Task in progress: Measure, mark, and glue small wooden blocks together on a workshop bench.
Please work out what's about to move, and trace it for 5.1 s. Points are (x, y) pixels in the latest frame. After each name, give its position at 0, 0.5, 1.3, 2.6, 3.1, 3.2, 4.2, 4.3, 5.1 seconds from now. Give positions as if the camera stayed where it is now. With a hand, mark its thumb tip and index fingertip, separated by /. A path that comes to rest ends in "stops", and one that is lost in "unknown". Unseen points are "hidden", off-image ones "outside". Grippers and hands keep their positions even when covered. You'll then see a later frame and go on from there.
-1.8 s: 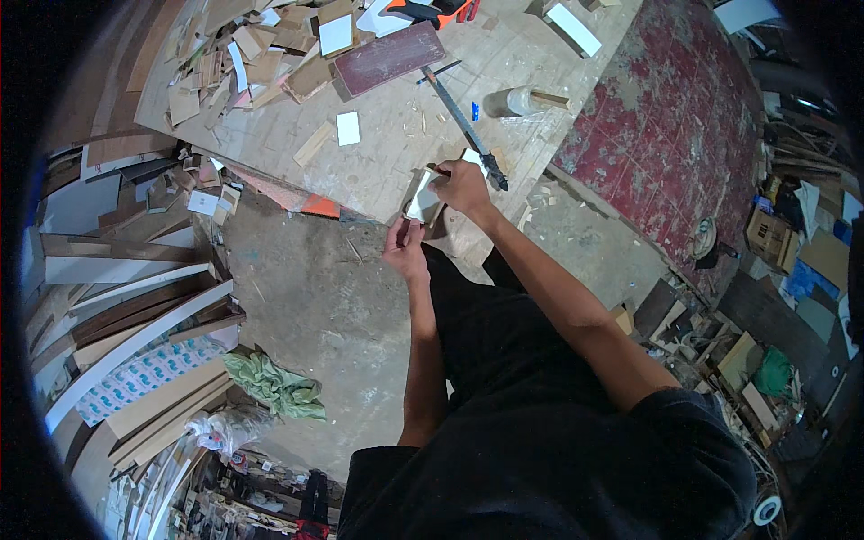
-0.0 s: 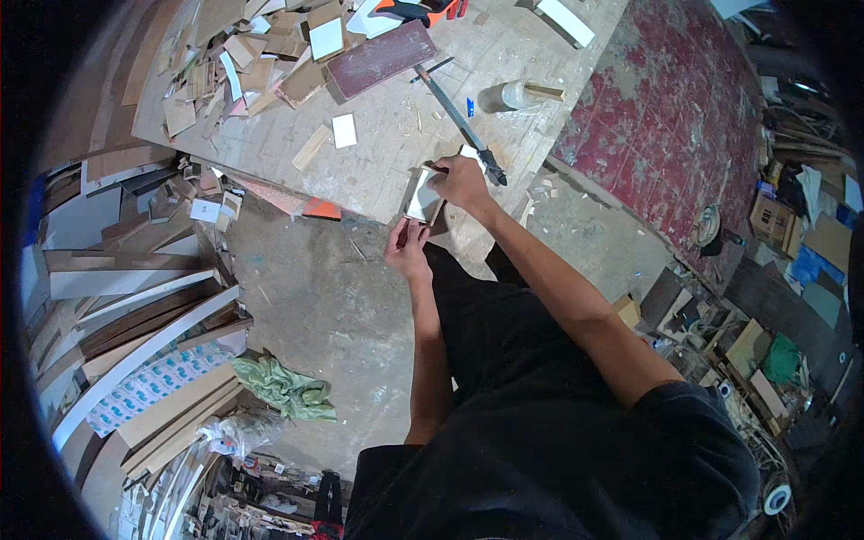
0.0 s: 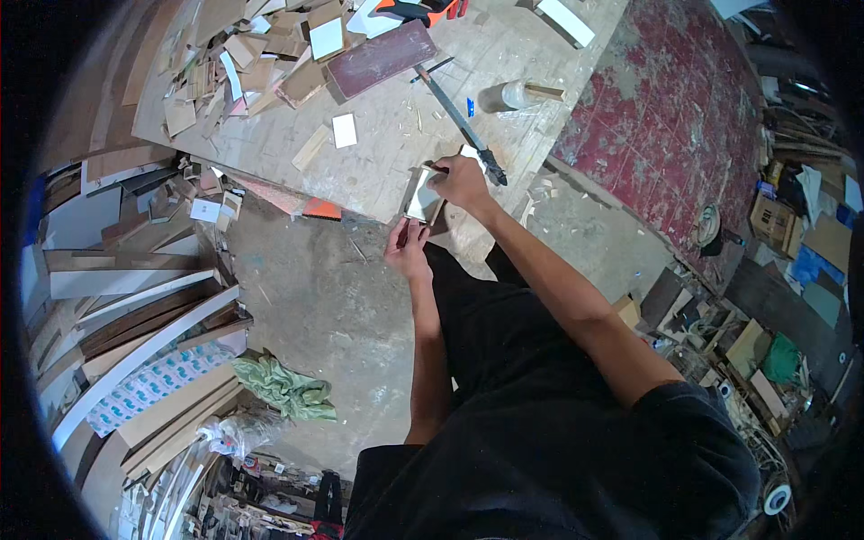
glued wooden block assembly with white face: (425, 196) (428, 196) (428, 196) (429, 188) (431, 186) (429, 183) (558, 9) outside (548, 17)
left hand: (413, 220)/(407, 217) (413, 221)/(407, 218) (421, 224)/(420, 222) (377, 198)/(377, 194) (370, 188)/(372, 187) (371, 188)/(371, 186) (430, 192)/(390, 145) (427, 197)/(387, 148) (438, 210)/(387, 151)
right hand: (430, 185)/(432, 168) (431, 184)/(434, 168) (434, 183)/(438, 167) (418, 193)/(476, 192) (420, 194)/(470, 192) (422, 193)/(470, 190) (565, 29)/(585, 27) (567, 16)/(581, 15) (546, 42)/(566, 15)

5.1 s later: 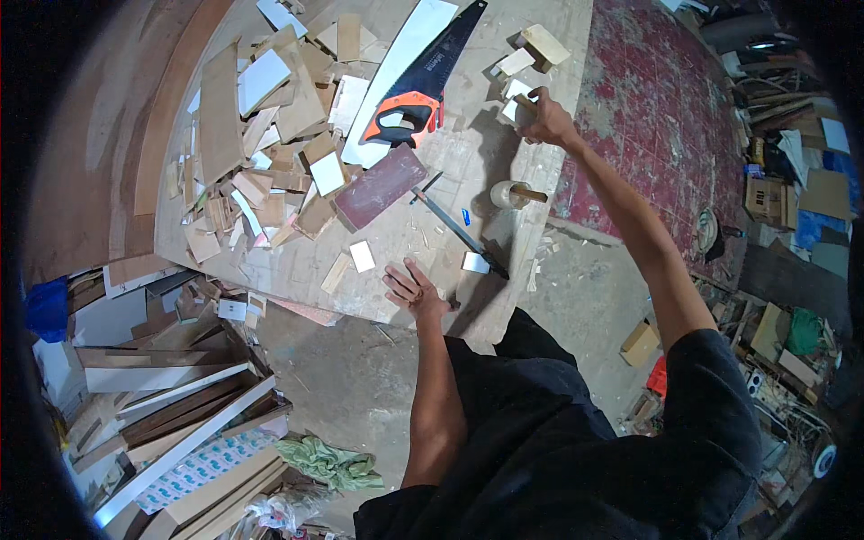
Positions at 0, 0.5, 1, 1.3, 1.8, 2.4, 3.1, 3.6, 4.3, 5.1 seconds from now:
glued wooden block assembly with white face: (518, 113) (515, 125) (512, 128) stops
thin white-faced strip: (246, 212) (246, 212) (246, 212) (246, 212) (246, 212) (246, 212) (246, 212) (252, 206) (213, 216) (230, 257)
right hand: (521, 131)/(534, 96) (517, 141)/(526, 107) (513, 140)/(523, 109) (524, 142)/(533, 112) (551, 280)/(549, 281) (481, 281)/(495, 270) (467, 284)/(481, 251) (451, 283)/(487, 258) (445, 279)/(467, 289) (438, 273)/(460, 282)

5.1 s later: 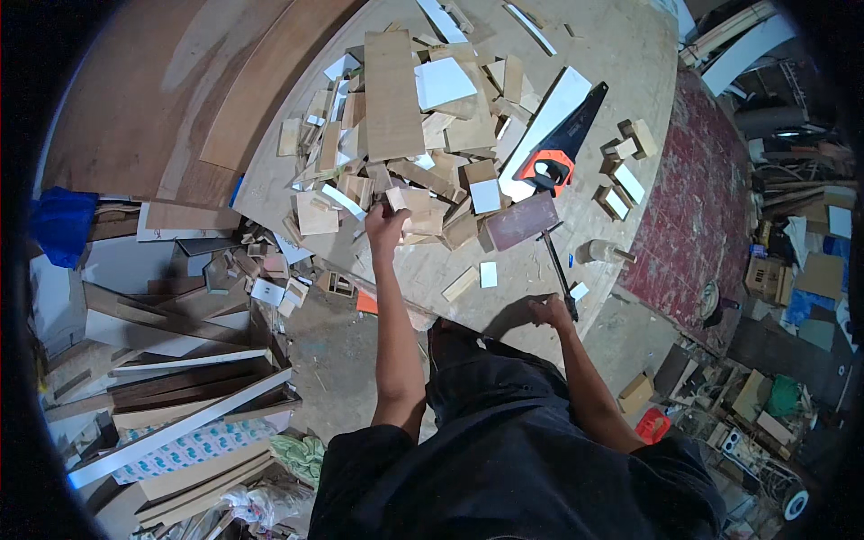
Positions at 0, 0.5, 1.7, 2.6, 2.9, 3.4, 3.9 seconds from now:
narrow bare wood slat: (460, 283) (460, 283) (460, 283) (458, 278) (456, 278) (435, 270) (433, 270)
small white rectangular tile: (489, 274) (489, 274) (489, 274) (489, 274) (487, 273) (540, 276) (529, 296)
white-faced square board with chipped corner: (424, 213) (428, 222) (501, 302) (506, 296) stops
pale rectangular plywood offcut: (393, 196) (367, 206) (385, 206) stops
left hand: (406, 210)/(399, 208) (367, 217)/(362, 218) (440, 227)/(436, 221) (451, 293)/(446, 278) (445, 290)/(442, 272) (431, 280)/(420, 270) (434, 279)/(428, 264)
right hand: (528, 301)/(540, 312) (440, 249)/(445, 223) (506, 312)/(508, 297) (511, 296)/(514, 272) (483, 288)/(489, 259) (528, 279)/(548, 271) (521, 302)/(541, 282)

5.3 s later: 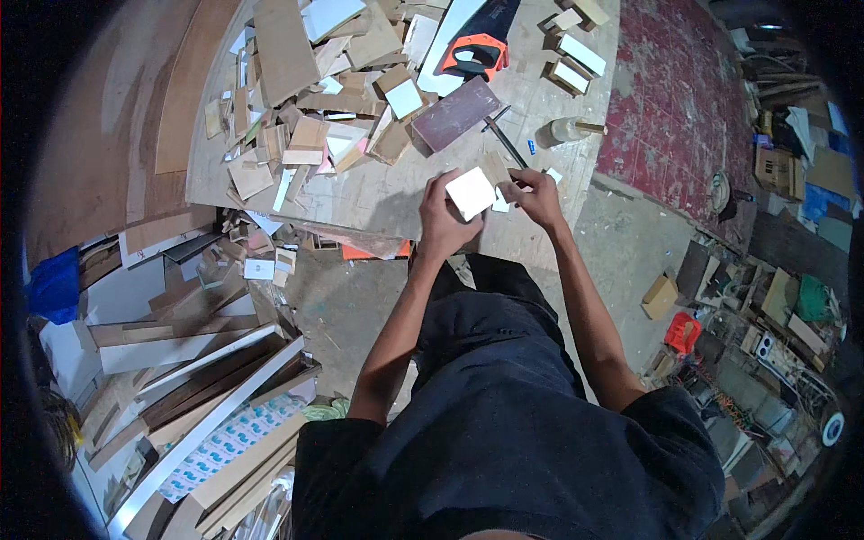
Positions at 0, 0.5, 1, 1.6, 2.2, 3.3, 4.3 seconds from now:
narrow bare wood slat: (499, 173) (535, 208) (551, 180) (559, 194) (497, 186) (453, 224) (453, 195)
white-faced square board with chipped corner: (471, 193) (495, 198) (516, 202) (522, 213) (412, 193) (398, 195) (398, 195)
left hand: (478, 212)/(460, 171) (494, 226)/(472, 153) (511, 239)/(488, 145) (514, 258)/(485, 151) (422, 205)/(404, 175) (451, 215)/(451, 215) (365, 167)/(358, 157)
right hand: (505, 187)/(508, 176) (533, 198)/(527, 172) (577, 207)/(567, 165) (577, 228)/(545, 177) (501, 216)/(501, 172) (474, 231)/(474, 230) (468, 186)/(469, 189)

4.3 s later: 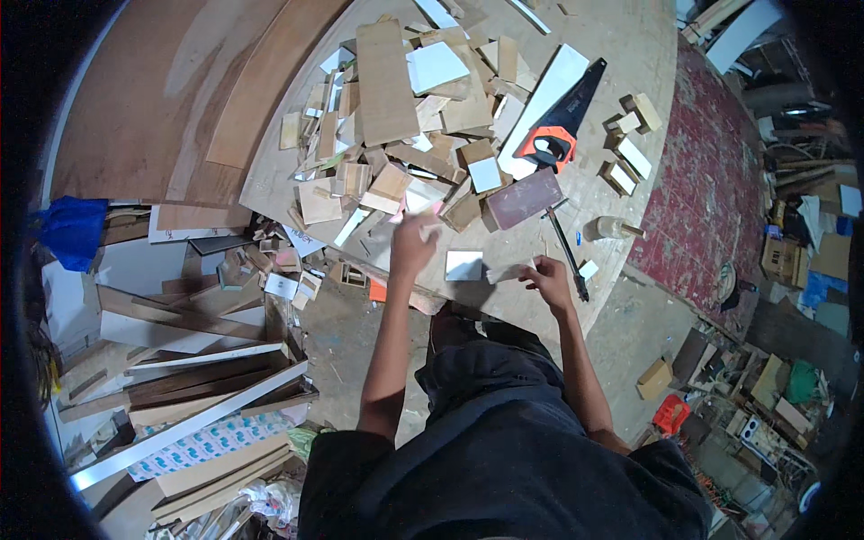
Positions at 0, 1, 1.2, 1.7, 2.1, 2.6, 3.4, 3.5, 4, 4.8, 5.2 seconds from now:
narrow bare wood slat: (509, 273) (514, 267) (510, 269) (516, 255) (505, 220) (555, 247) stops
square bare plywood panel: (320, 201) (320, 201) (317, 201) (310, 219) (509, 290) (551, 312) (550, 319) stops
left hand: (436, 230)/(431, 218) (379, 196)/(374, 190) (319, 205)/(299, 203) (307, 215)/(304, 207) (487, 273)/(493, 257) (522, 287)/(527, 272) stops
right hand: (524, 267)/(523, 270) (528, 263)/(529, 266) (524, 263)/(526, 267) (531, 259)/(529, 251) (550, 241)/(541, 220) (590, 269)/(579, 251) (588, 273)/(578, 254) (592, 272)/(580, 253) stops

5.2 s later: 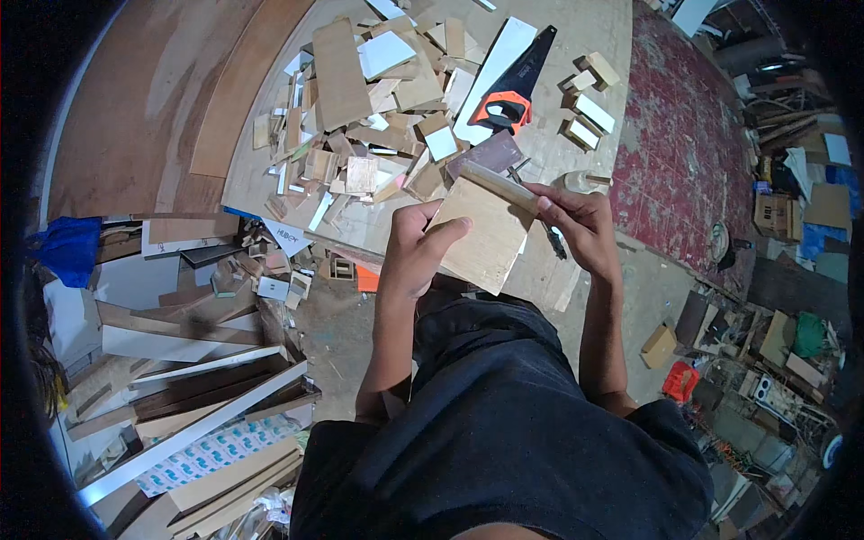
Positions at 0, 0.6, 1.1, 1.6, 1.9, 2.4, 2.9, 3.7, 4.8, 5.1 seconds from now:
narrow bare wood slat: (498, 186) (497, 188) (505, 193) (518, 197) (531, 200) (555, 216) (576, 217) (583, 220) (575, 211) (584, 229)
square bare plywood panel: (481, 235) (479, 236) (489, 240) (496, 241) (503, 239) (507, 244) (519, 245) (526, 244) (510, 249) (469, 262)
left hand: (468, 222)/(475, 214) (462, 223)/(472, 210) (474, 227)/(483, 213) (483, 225)/(485, 202) (489, 223)/(493, 204) (496, 224)/(509, 217) (514, 226)/(525, 216) (520, 225)/(530, 217) (501, 237)/(510, 232) (471, 258)/(469, 244)
right hand: (539, 199)/(528, 187) (535, 202)/(523, 188) (544, 208)/(535, 193) (553, 211)/(543, 196) (564, 212)/(554, 200) (578, 222)/(569, 204) (595, 227)/(585, 199) (602, 237)/(590, 205) (575, 231)/(577, 200) (589, 234)/(587, 219)

